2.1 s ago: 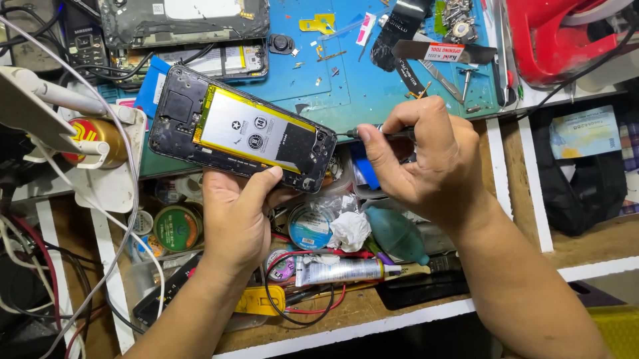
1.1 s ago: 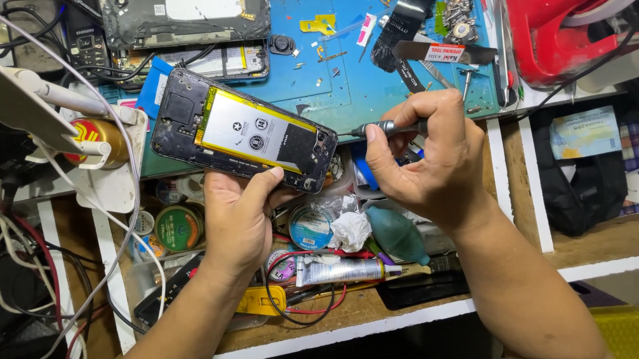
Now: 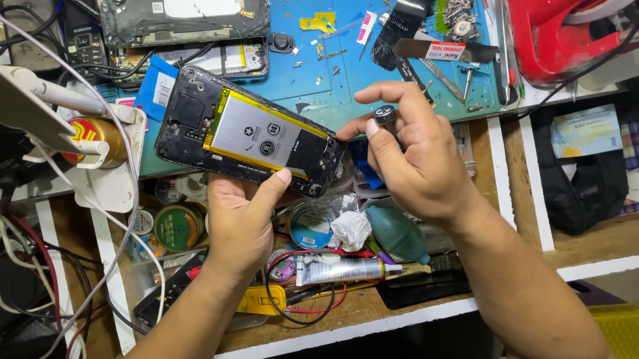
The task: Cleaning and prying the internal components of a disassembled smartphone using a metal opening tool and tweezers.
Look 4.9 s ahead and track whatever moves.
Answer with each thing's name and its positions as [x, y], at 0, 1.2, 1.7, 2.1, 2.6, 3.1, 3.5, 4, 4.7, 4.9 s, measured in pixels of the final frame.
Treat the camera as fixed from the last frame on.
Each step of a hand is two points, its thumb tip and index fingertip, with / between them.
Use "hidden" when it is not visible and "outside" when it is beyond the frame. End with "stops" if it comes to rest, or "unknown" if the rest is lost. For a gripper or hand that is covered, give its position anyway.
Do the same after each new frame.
opened smartphone with exposed battery: [251, 132] [265, 140] [269, 143] [258, 135] [262, 125] [337, 210] [331, 205] [328, 196] [316, 206] [318, 211]
precision screwdriver: [385, 125] [391, 122] [389, 121] [399, 112] [404, 127] [407, 121] [394, 133] [403, 103] [369, 137] [370, 137]
left hand: [288, 168]/[277, 139] [292, 178]/[274, 140] [294, 181]/[277, 143] [285, 172]/[263, 132] [252, 197]/[267, 138] [287, 170]/[335, 158] [315, 179]/[313, 126] [304, 173]/[308, 123] [277, 175]/[303, 143] [280, 182]/[303, 142]
right hand: [370, 126]/[360, 99] [372, 121]/[370, 109] [370, 122]/[367, 112] [379, 110]/[381, 92] [372, 125]/[377, 55] [373, 126]/[365, 84] [360, 138]/[351, 105] [386, 102]/[372, 79] [382, 124]/[391, 114] [387, 126]/[397, 115]

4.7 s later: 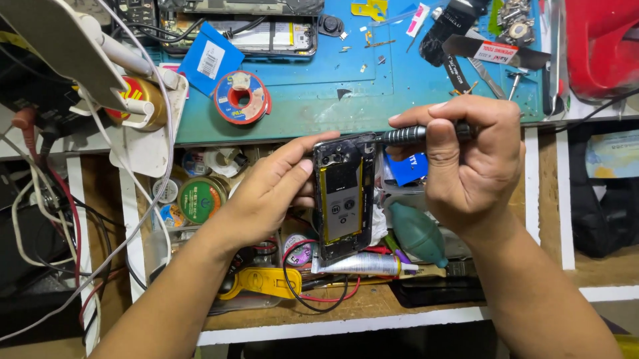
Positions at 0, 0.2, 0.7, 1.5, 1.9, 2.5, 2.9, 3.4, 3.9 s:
precision screwdriver: [419, 134] [420, 134] [389, 157] [385, 161] [384, 160] [383, 160] [387, 156] [397, 154] [400, 151]
left hand: [312, 164]/[339, 135] [314, 170]/[339, 134] [322, 170]/[343, 141] stops
right hand: [437, 122]/[446, 113] [442, 124]/[452, 114] [398, 162]/[406, 148] [371, 178]/[390, 160] [357, 182]/[393, 153] [375, 172]/[397, 169] [380, 169]/[399, 157] [385, 161]/[409, 151] [406, 156]/[422, 147]

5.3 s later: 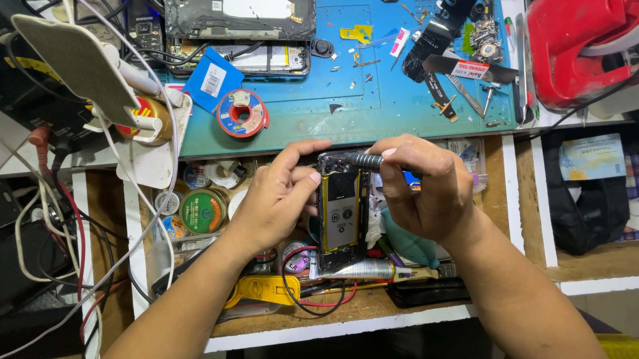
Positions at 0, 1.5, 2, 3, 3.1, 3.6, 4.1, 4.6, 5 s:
precision screwdriver: [377, 161] [349, 4] [449, 47] [492, 99] [490, 100] [458, 129] [403, 161] [400, 165] [397, 168]
left hand: [313, 176]/[330, 145] [321, 175]/[329, 137] [330, 195]/[325, 128] [320, 178]/[331, 148] [321, 178]/[332, 148] [323, 178]/[332, 147] [324, 177]/[333, 151] [315, 173]/[330, 155] [319, 174]/[331, 157]
right hand: [386, 165]/[386, 158] [316, 30]/[319, 27] [421, 57]/[407, 26] [469, 101]/[470, 67] [467, 102]/[468, 68] [438, 126]/[454, 90] [375, 163]/[398, 147] [371, 167]/[394, 155] [367, 169]/[394, 162]

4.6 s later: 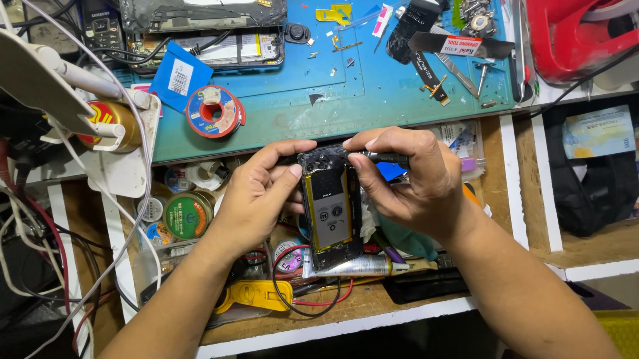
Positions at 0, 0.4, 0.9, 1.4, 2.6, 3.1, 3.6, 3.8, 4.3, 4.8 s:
precision screwdriver: [384, 158] [380, 160] [360, 162] [360, 163] [367, 162] [371, 160] [370, 160] [372, 160] [386, 149] hidden
left hand: [298, 170]/[314, 149] [302, 171]/[315, 151] [304, 171]/[315, 151] [303, 172]/[315, 153] [306, 175]/[315, 156] [305, 174]/[314, 156] [306, 174]/[315, 156] [306, 174]/[315, 156] [308, 176]/[311, 162] [308, 180]/[313, 168]
right hand: [353, 161]/[377, 146] [349, 164]/[376, 155] [340, 171]/[369, 162] [336, 188]/[371, 161] [360, 169]/[382, 163] [357, 167]/[385, 160] [355, 167]/[383, 160] [359, 168]/[387, 161] [369, 153]/[364, 123] [359, 164]/[330, 150]

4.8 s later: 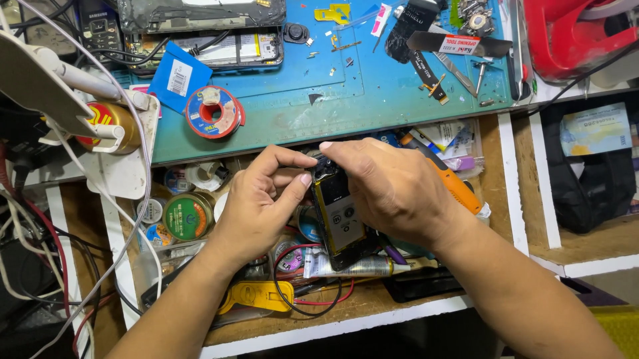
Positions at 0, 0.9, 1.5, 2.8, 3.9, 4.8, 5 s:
opened smartphone with exposed battery: [342, 209] [353, 237] [341, 203] [327, 184] [332, 182] stops
precision screwdriver: hidden hidden [418, 124] [394, 165] [394, 165] [394, 165] hidden
flat metal opening tool with red and white label: [459, 45] [459, 45] [459, 45] [458, 43] [418, 110] [413, 127] [371, 134]
left hand: [308, 179]/[313, 167] [329, 201]/[337, 190] [305, 174]/[311, 160] [273, 155]/[272, 140] stops
right hand: [359, 162]/[330, 148] [359, 160]/[340, 155] [400, 125]/[391, 117] [477, 51]/[466, 34] [383, 115]/[381, 115] [377, 136]/[400, 98] [347, 157]/[355, 109]

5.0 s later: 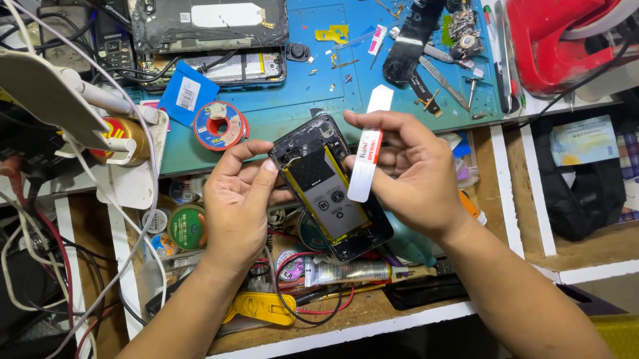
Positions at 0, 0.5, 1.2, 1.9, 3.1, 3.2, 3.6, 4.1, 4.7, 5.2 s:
opened smartphone with exposed battery: [330, 187] [330, 188] [320, 196] [324, 209] [319, 211] [321, 212] [322, 211] [325, 199] [300, 198] [307, 203]
flat metal opening tool with red and white label: [369, 145] [371, 143] [358, 152] [361, 152] [359, 201] [360, 200] [407, 163] [388, 165] [428, 127] [403, 144]
left hand: [273, 163]/[271, 148] [289, 179]/[271, 142] [299, 183]/[256, 157] [301, 185]/[257, 161] [304, 187]/[255, 171] [305, 187]/[256, 173] [300, 188]/[252, 172] [313, 189]/[309, 156] [316, 192]/[284, 145] [314, 191]/[294, 151]
right hand: [347, 167]/[354, 121] [349, 167]/[361, 118] [339, 180]/[347, 130] [339, 180]/[349, 129] [337, 194]/[335, 195] [335, 192]/[337, 193] [374, 155]/[372, 135] [353, 164]/[357, 134] [390, 134]/[385, 116] [368, 153]/[400, 149]

